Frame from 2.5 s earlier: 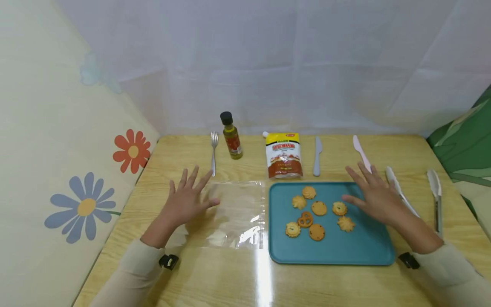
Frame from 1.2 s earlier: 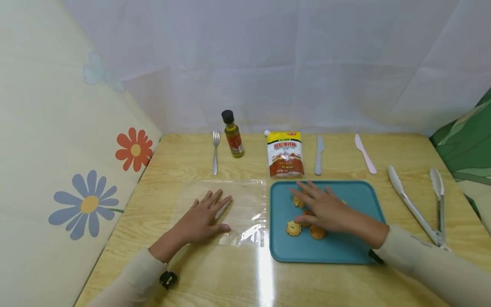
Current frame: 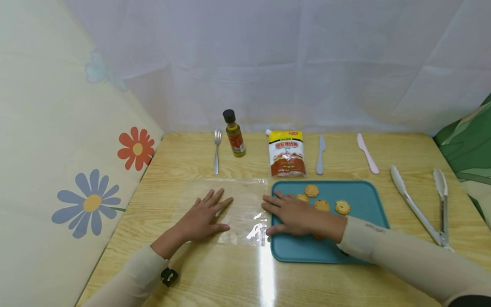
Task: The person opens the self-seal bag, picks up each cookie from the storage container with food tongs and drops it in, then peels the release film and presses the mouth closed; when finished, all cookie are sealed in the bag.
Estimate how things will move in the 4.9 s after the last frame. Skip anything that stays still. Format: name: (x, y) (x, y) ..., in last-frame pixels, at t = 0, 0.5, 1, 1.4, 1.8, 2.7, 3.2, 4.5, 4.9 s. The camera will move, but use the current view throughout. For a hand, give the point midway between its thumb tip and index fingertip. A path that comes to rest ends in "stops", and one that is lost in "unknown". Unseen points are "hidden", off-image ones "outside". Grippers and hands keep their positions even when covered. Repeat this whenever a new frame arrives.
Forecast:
clear self-seal plastic bag: (226, 211) (226, 211) (225, 211) (225, 211) (225, 210) (225, 203) stops
left hand: (215, 211) (214, 208) (198, 201) (195, 205) (194, 204) (190, 196) (183, 194) stops

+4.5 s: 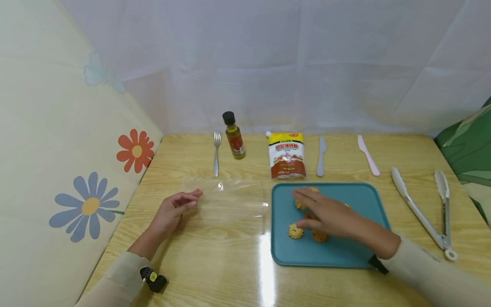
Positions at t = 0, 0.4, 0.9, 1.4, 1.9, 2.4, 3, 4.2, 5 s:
white-tipped food tongs: (430, 211) (430, 211) (430, 211) (430, 211) (430, 211) (429, 211) (429, 211) (427, 204) (391, 195)
right hand: (277, 206) (306, 202) (340, 200) (383, 201) (410, 202) (415, 201) (411, 202) (413, 198) (377, 194)

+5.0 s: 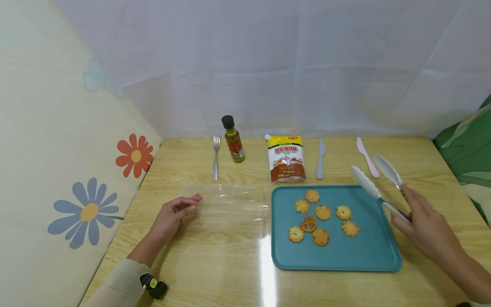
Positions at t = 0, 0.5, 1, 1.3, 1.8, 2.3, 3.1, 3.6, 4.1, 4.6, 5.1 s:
white-tipped food tongs: (391, 197) (372, 201) (357, 204) (351, 203) (346, 202) (344, 200) (344, 200) (340, 198) (326, 197) (307, 199) (287, 203)
round golden cookie: (312, 196) (312, 196) (312, 196) (312, 196) (312, 196) (312, 196) (312, 197) (308, 195) (294, 195) (276, 200) (256, 204)
right hand: (377, 196) (361, 202) (346, 204) (339, 204) (331, 202) (328, 200) (329, 201) (326, 199) (314, 198) (295, 200) (272, 203)

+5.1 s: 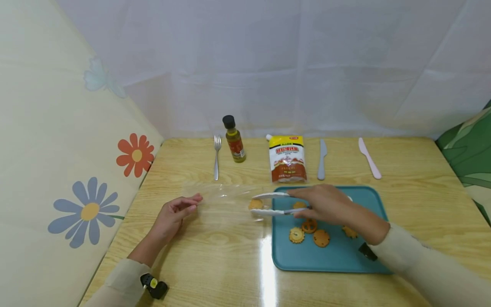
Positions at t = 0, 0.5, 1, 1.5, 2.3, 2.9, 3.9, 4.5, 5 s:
white-tipped food tongs: (288, 204) (269, 205) (255, 207) (251, 208) (252, 210) (254, 209) (278, 209) (300, 214) (318, 224)
round golden cookie: (256, 205) (238, 207) (224, 210) (221, 212) stops
right hand: (273, 204) (253, 204) (239, 206) (234, 208) (234, 209) (236, 208) (265, 209) (288, 215) (307, 224)

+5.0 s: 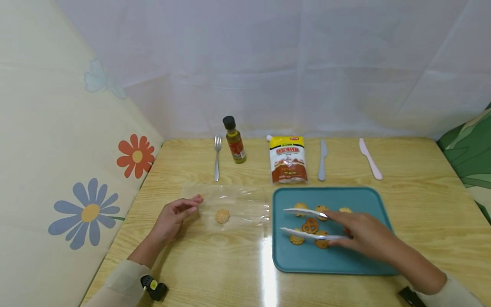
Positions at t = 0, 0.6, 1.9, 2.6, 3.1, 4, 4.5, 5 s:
white-tipped food tongs: (318, 225) (333, 217) (328, 214) (328, 212) (327, 211) (309, 206) (295, 205) (280, 206)
flower-shaped golden cookie: (301, 209) (301, 209) (299, 208) (299, 207) (297, 205) (280, 204) (265, 204) (252, 207)
right hand: (307, 225) (319, 218) (314, 213) (315, 211) (313, 210) (295, 207) (280, 206) (264, 206)

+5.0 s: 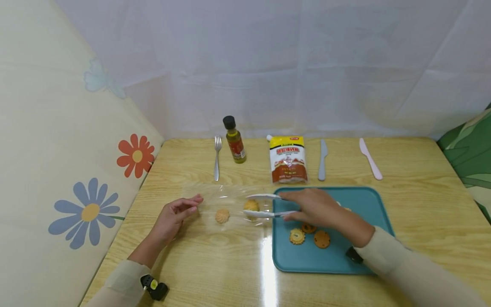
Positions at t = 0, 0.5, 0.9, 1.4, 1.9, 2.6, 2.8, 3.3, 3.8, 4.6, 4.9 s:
white-tipped food tongs: (280, 206) (267, 209) (260, 210) (259, 211) (261, 211) (272, 212) (278, 212) (297, 213) (319, 215) (358, 223) (369, 224)
flower-shaped golden cookie: (252, 206) (238, 211) (232, 213) stops
right hand: (264, 206) (250, 208) (243, 210) (243, 211) (245, 211) (259, 210) (265, 211) (282, 213) (306, 213) (343, 221) (354, 223)

